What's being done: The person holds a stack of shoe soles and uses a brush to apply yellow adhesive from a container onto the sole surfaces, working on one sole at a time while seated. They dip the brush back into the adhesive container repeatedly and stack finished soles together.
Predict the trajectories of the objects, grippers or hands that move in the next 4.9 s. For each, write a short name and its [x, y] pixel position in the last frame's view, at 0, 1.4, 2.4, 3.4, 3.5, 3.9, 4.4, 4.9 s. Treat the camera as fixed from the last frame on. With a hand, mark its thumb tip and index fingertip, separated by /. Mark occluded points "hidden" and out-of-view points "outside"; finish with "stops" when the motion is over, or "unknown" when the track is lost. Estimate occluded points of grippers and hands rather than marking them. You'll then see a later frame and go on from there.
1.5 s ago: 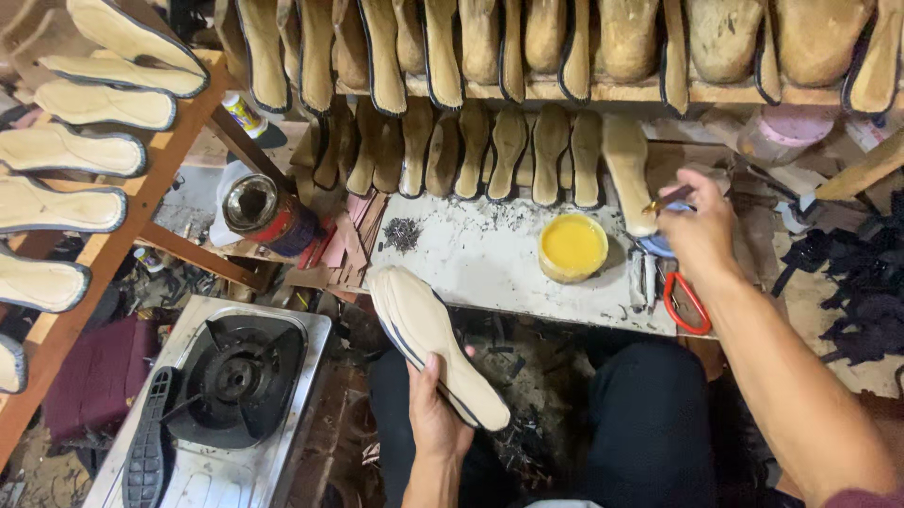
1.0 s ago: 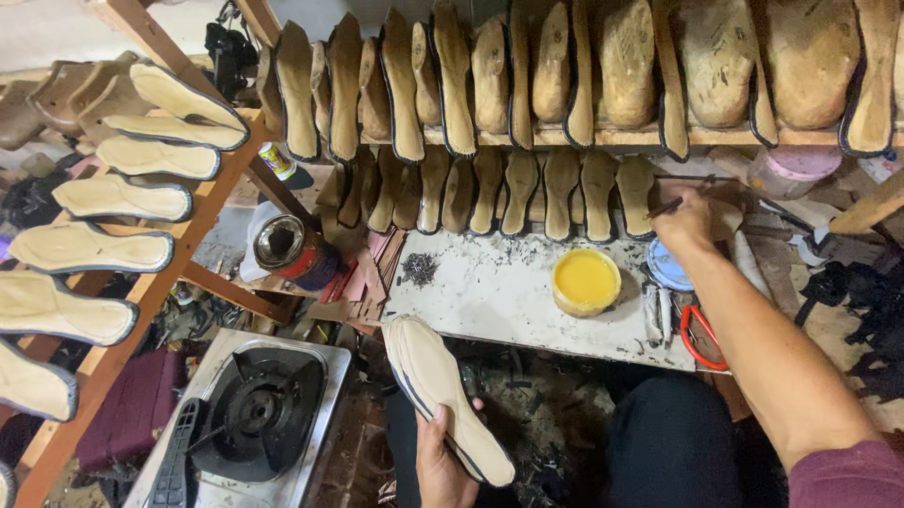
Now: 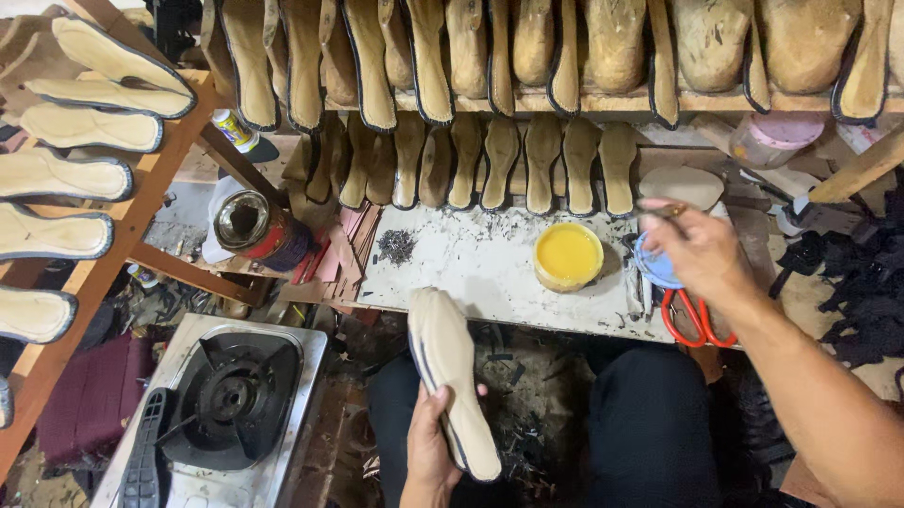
glue brush with maroon and yellow handle: [667, 212] [569, 274] [527, 413] [602, 237] [603, 252] [602, 267] [586, 278] [573, 327]
tan sole with black edging: [458, 384] [520, 390] [476, 340] [458, 370] [463, 372] [497, 378] [509, 388] [507, 375]
tan sole with black edging: [429, 370] [488, 367] [452, 338] [429, 356] [434, 357] [467, 360] [479, 367] [478, 357]
left hand: [443, 387]/[453, 357] [502, 401]/[510, 346] [461, 349]/[468, 311] [439, 376]/[445, 335] [442, 378]/[451, 337] [470, 383]/[486, 340] [481, 396]/[499, 345] [485, 378]/[497, 332]
right hand: [649, 229]/[643, 210] [544, 295]/[552, 282] [514, 430]/[516, 411] [587, 252]/[592, 247] [591, 265]/[596, 259] [585, 288]/[579, 281] [564, 296]/[566, 284] [551, 357]/[551, 345]

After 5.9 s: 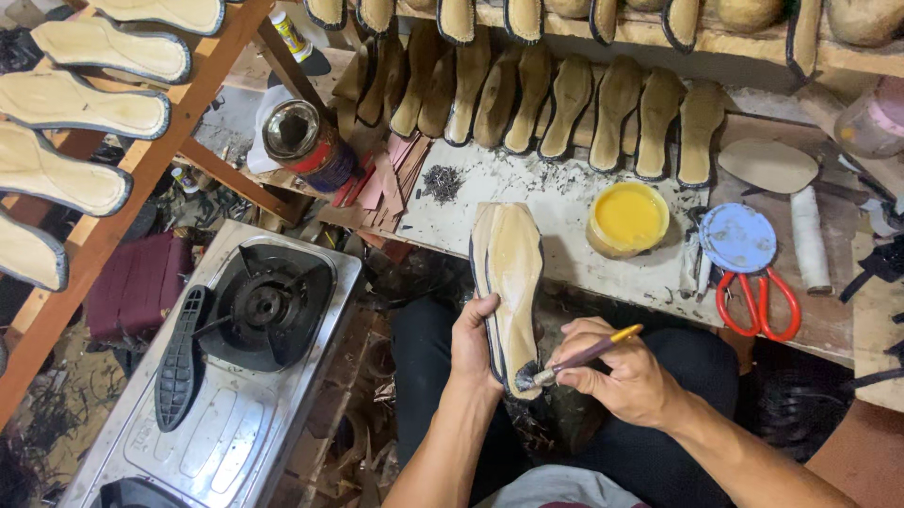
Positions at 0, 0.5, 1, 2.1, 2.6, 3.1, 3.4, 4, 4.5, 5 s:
glue brush with maroon and yellow handle: [582, 356] [607, 343] [579, 395] [622, 341] [692, 280] [799, 161] [781, 158] [670, 183] [699, 195] [619, 265]
tan sole with black edging: [513, 299] [500, 286] [514, 287] [500, 280] [611, 238] [768, 144] [754, 143] stops
tan sole with black edging: [483, 282] [462, 271] [479, 273] [457, 284] [466, 296] [459, 330] [453, 331] [477, 338] [493, 348] [541, 360]
left hand: [493, 299]/[511, 278] [481, 293]/[477, 251] [494, 294]/[495, 254] [483, 303]/[459, 253] [477, 309]/[461, 271] [460, 339]/[458, 303] [449, 338]/[449, 307] [469, 335]/[466, 294] [491, 349]/[483, 295] [539, 374]/[535, 294]
right hand: [558, 379]/[560, 365] [572, 366]/[572, 352] [552, 399]/[550, 377] [604, 352]/[607, 312] [658, 298]/[683, 245] [764, 151]/[816, 128] [746, 151]/[790, 127] [653, 194]/[658, 194] [681, 211]/[687, 223] [588, 282]/[597, 267]

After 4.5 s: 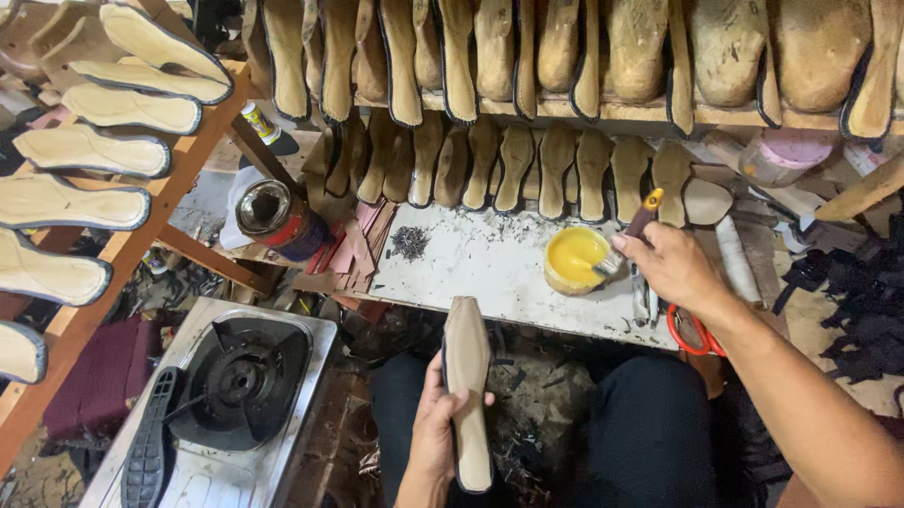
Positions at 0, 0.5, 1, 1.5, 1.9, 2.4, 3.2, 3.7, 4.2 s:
glue brush with maroon and yellow handle: [631, 231] [569, 299] [538, 336] [520, 395] [604, 243] [628, 234] [578, 307] [562, 336] [549, 379]
tan sole with black edging: [468, 392] [512, 397] [506, 387] [485, 360] [465, 374] [461, 378] [496, 388] [501, 384] [480, 382]
left hand: [465, 392]/[454, 341] [510, 410]/[500, 335] [467, 368]/[500, 328] [463, 355]/[471, 307] [442, 368]/[447, 322] [438, 370]/[442, 326] [472, 384]/[485, 327] [480, 380]/[489, 326] [458, 377]/[465, 325]
right hand: [619, 246]/[627, 256] [545, 318]/[551, 303] [523, 357]/[520, 352] [508, 422]/[512, 403] [590, 255]/[596, 249] [617, 252]/[626, 251] [556, 327]/[552, 317] [536, 357]/[542, 345] [539, 404]/[547, 397]

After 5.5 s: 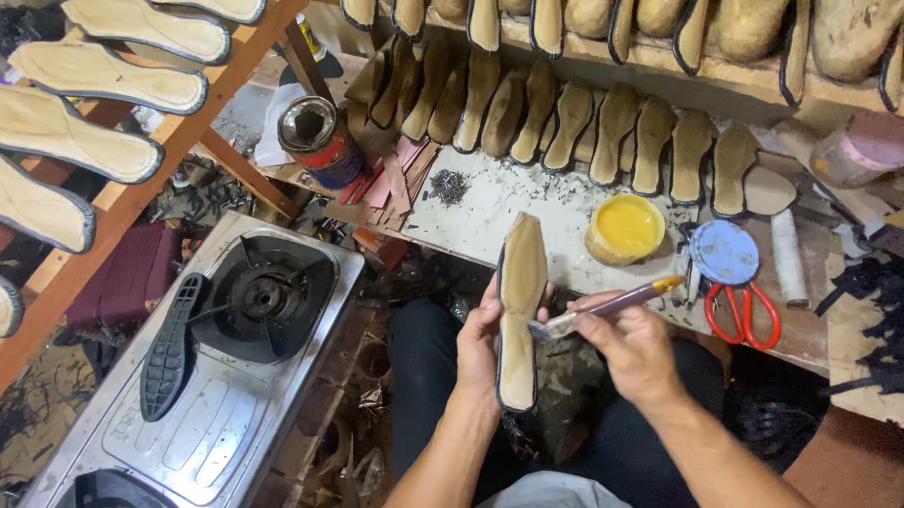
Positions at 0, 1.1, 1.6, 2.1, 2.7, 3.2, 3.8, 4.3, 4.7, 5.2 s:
glue brush with maroon and yellow handle: [607, 306] [615, 419] [659, 399] [659, 372] [805, 194] [788, 222] outside outside hidden hidden
tan sole with black edging: [520, 310] [525, 321] [520, 324] [600, 308] [783, 174] [775, 184] stops
left hand: [497, 304]/[512, 259] [502, 318]/[513, 273] [501, 322]/[504, 279] [535, 335]/[540, 288] [540, 382]/[537, 361] [544, 405]/[552, 394] unknown
right hand: [585, 323]/[580, 312] [576, 425]/[583, 400] [623, 393]/[624, 371] [627, 386]/[659, 327] [781, 193]/[835, 158] [762, 241]/[802, 201] outside outside outside outside

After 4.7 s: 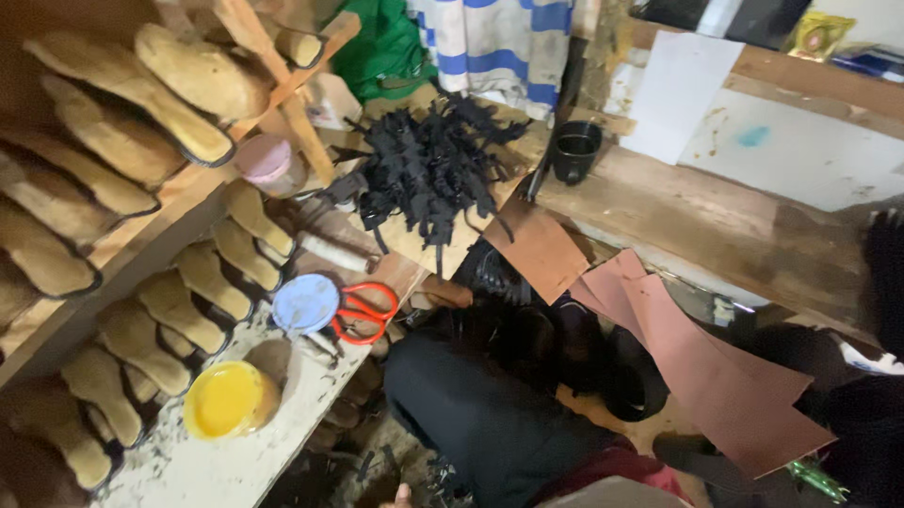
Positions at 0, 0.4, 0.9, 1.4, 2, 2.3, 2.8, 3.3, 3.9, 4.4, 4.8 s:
glue brush with maroon and yellow handle: hidden hidden hidden [441, 399] [450, 384] [410, 416] [406, 428] [424, 404] [411, 425] [314, 417] [336, 412]
stack of black and tan soles: [887, 275] [714, 334] [508, 404] [295, 476] outside outside outside outside outside outside outside
black soles with white sticker: hidden hidden hidden [355, 444] [145, 498] [125, 505] outside outside outside outside outside
right hand: [749, 265]/[763, 242] [611, 263]/[605, 238] [548, 289]/[532, 265] [450, 448]/[425, 387] [457, 410]/[433, 373] [418, 437]/[392, 408] [398, 446]/[374, 438] [415, 433]/[392, 424] [415, 447]/[391, 426] [330, 467]/[297, 412] [360, 478]/[314, 413]

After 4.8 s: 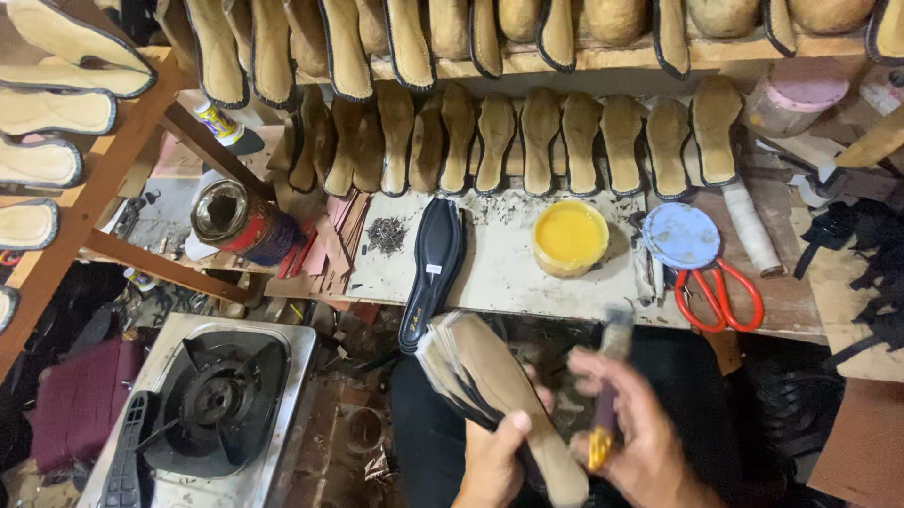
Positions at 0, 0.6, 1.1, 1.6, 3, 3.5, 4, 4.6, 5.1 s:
glue brush with maroon and yellow handle: [607, 388] [547, 444] [576, 405] [697, 238] [596, 280] [567, 337] [561, 421] [592, 212] [632, 246]
stack of black and tan soles: [501, 402] [481, 415] [487, 371] [472, 389] [521, 391] [519, 372] [494, 343] [484, 374] [518, 383]
left hand: [528, 424]/[530, 382] [440, 373]/[419, 344] [514, 404]/[503, 357] [475, 402]/[481, 372] [515, 404]/[527, 365] [500, 366]/[522, 342] [497, 356]/[487, 312] [481, 387]/[489, 345] [500, 397]/[525, 361]
right hand: [569, 451]/[590, 364] [542, 482]/[539, 435] [559, 463]/[561, 391] [673, 251]/[653, 245] [565, 305]/[573, 288] [551, 363]/[551, 353] [558, 438]/[556, 419] [582, 228]/[597, 222] [607, 272]/[602, 263]

